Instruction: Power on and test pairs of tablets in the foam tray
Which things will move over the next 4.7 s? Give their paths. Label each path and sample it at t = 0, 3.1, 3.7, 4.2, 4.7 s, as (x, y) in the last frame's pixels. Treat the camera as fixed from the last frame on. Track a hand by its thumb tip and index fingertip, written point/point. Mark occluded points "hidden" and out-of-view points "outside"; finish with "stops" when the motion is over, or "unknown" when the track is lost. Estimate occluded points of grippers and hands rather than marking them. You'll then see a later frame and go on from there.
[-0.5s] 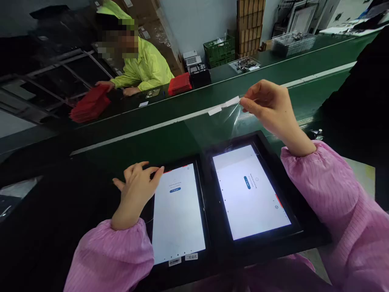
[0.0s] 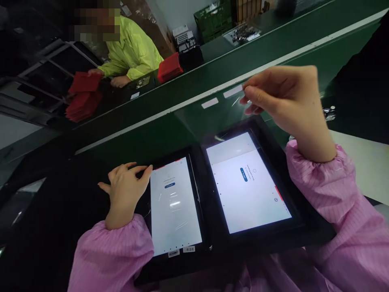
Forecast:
clear protective film with labels: (225, 122) (248, 183) stops
clear protective film with labels: (174, 207) (186, 190) (156, 150) (159, 176) (174, 214)
left hand: (149, 165)/(147, 174) (120, 185)/(128, 168) (100, 226)/(118, 201) (81, 216)/(119, 192) (166, 169)/(176, 159)
right hand: (240, 92)/(242, 95) (170, 245)/(183, 252) (135, 151)/(134, 152) (115, 212)/(153, 186) (262, 169)/(263, 151)

